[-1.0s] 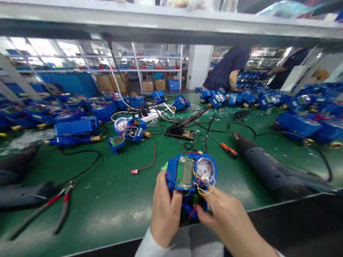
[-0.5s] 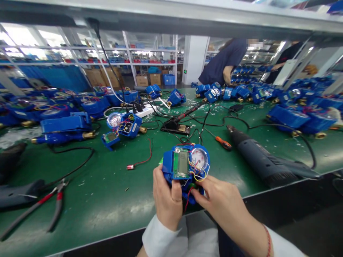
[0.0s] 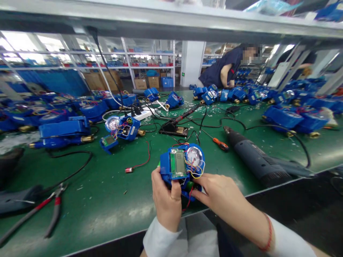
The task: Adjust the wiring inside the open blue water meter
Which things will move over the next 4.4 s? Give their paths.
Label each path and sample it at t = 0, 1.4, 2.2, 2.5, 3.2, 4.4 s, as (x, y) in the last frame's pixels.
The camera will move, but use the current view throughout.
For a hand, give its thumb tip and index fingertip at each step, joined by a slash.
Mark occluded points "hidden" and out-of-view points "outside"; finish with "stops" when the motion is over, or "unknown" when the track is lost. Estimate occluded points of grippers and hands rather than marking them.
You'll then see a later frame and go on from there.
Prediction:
open blue water meter with LCD, dial and wires: (182, 170) (181, 170) (184, 165) (186, 164) (185, 173) (183, 162)
left hand: (174, 175)/(166, 169) (168, 175)/(167, 171) (174, 173)/(172, 176) (170, 173)/(172, 178) (183, 180)/(162, 156) (185, 181)/(186, 174)
right hand: (193, 191)/(197, 189) (196, 193)/(203, 203) (192, 173)/(201, 191) (187, 189)/(195, 203) (202, 174)/(198, 161) (200, 182)/(186, 159)

